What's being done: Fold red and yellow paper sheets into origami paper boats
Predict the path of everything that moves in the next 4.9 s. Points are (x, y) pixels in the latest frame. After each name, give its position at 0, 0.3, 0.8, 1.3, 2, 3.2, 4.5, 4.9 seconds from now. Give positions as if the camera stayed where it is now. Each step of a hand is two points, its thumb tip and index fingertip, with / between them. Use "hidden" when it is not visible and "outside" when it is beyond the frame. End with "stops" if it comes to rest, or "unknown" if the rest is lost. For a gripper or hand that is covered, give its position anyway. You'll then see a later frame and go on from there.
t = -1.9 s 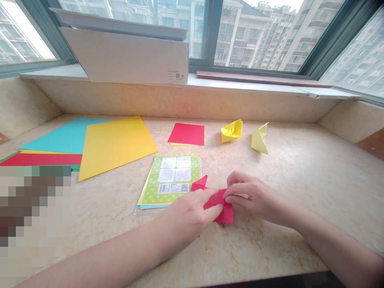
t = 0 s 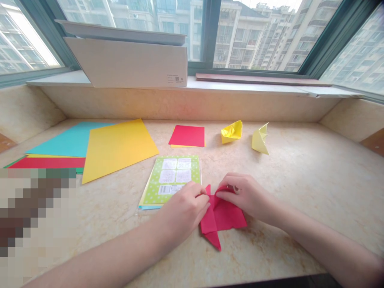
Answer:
red origami paper boat: (221, 216) (225, 217) (226, 216) (221, 206) (220, 205) (215, 202) (215, 207) (216, 205)
left hand: (208, 204)/(209, 210) (215, 213)/(213, 217) (214, 215)/(218, 212) (212, 210)/(210, 212) (212, 207)/(208, 211) (212, 218)/(215, 211) (213, 216)/(212, 190) (215, 217)/(213, 186)
right hand: (219, 194)/(220, 197) (219, 193)/(221, 197) (222, 195)/(220, 199) (233, 203)/(228, 205) (231, 211)/(232, 216) (229, 214)/(221, 218) (219, 232)/(206, 195) (224, 227)/(214, 197)

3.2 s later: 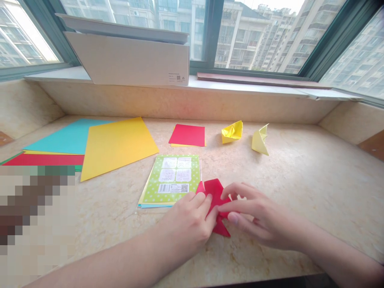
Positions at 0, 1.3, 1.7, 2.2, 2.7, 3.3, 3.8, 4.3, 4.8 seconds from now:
red origami paper boat: (216, 202) (215, 207) (217, 204) (229, 204) (227, 205) (229, 208) (230, 209) (233, 202) (232, 205)
left hand: (212, 218)/(215, 211) (214, 216)/(213, 189) (216, 217)/(214, 186) (218, 207)/(217, 198) (220, 204)/(219, 198) (217, 203)/(227, 195) (222, 214)/(225, 210) (226, 215)/(223, 215) (221, 217)/(217, 225)
right hand: (230, 214)/(222, 218) (219, 231)/(207, 194) (224, 227)/(214, 196) (243, 201)/(228, 196) (237, 204)/(224, 200) (247, 232)/(228, 208) (240, 231)/(225, 218) (251, 214)/(240, 216) (249, 213)/(240, 213)

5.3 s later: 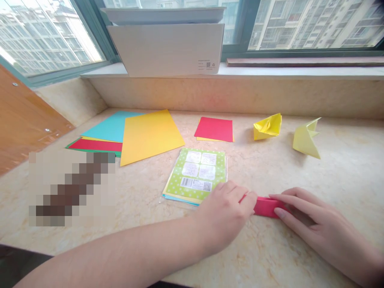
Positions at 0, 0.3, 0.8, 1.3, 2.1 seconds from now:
red origami paper boat: (264, 206) (269, 209) (269, 193) (248, 187) (258, 188)
left hand: (249, 207)/(255, 205) (254, 211)/(260, 207) (257, 204)/(263, 219) (244, 176)/(246, 195) (250, 200)/(264, 183)
right hand: (277, 212)/(270, 206) (278, 215)/(273, 205) (278, 189)/(274, 181) (267, 179)/(258, 165) (282, 186)/(280, 183)

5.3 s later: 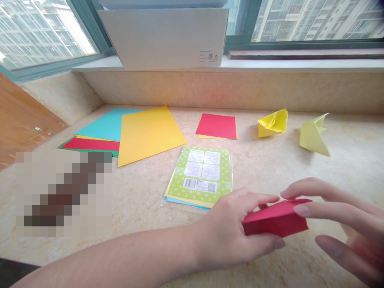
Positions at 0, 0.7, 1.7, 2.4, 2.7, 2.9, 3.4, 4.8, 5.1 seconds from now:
red origami paper boat: (277, 219) (275, 203) (274, 197) (275, 203) (272, 204) (266, 190) (268, 194) (271, 222) (275, 211)
left hand: (297, 255)/(284, 203) (261, 215)/(255, 168) (269, 216)/(271, 180) (282, 216)/(260, 193) (302, 248)/(274, 201) (280, 211)/(274, 199) (270, 207)/(266, 202) (266, 197)/(304, 244) (280, 209)/(295, 211)

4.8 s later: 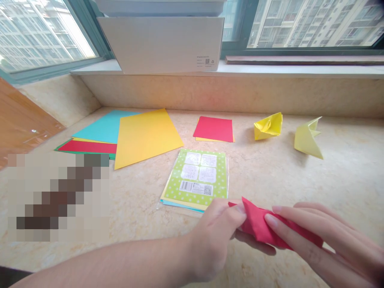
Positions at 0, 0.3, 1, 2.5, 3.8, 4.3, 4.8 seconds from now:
red origami paper boat: (264, 224) (268, 214) (261, 206) (266, 197) (272, 224) (283, 233) (273, 212)
left hand: (257, 200)/(294, 246) (272, 211)/(287, 213) (264, 207)/(271, 207) (272, 211)/(267, 197) (261, 223)/(265, 234) (268, 233)/(280, 230) (271, 231)/(282, 219)
right hand: outside/(272, 229) (289, 239)/(272, 224) (282, 204)/(283, 213) (276, 203)/(259, 207) unknown

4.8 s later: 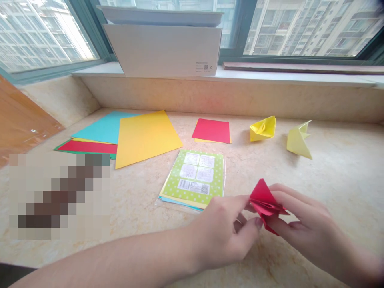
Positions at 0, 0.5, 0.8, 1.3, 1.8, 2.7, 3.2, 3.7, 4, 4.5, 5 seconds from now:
red origami paper boat: (266, 206) (253, 201) (249, 198) (254, 185) (251, 201) (255, 216) (256, 214) (257, 211) (258, 190) (256, 178) (258, 178)
left hand: (263, 223)/(274, 212) (265, 211)/(262, 194) (252, 209)/(253, 176) (237, 191)/(245, 180) (244, 203)/(252, 204) (255, 227)/(253, 244) unknown
right hand: (264, 209)/(256, 209) (258, 203)/(244, 201) (253, 204)/(242, 195) (270, 188)/(261, 187) (264, 204)/(260, 208) unknown

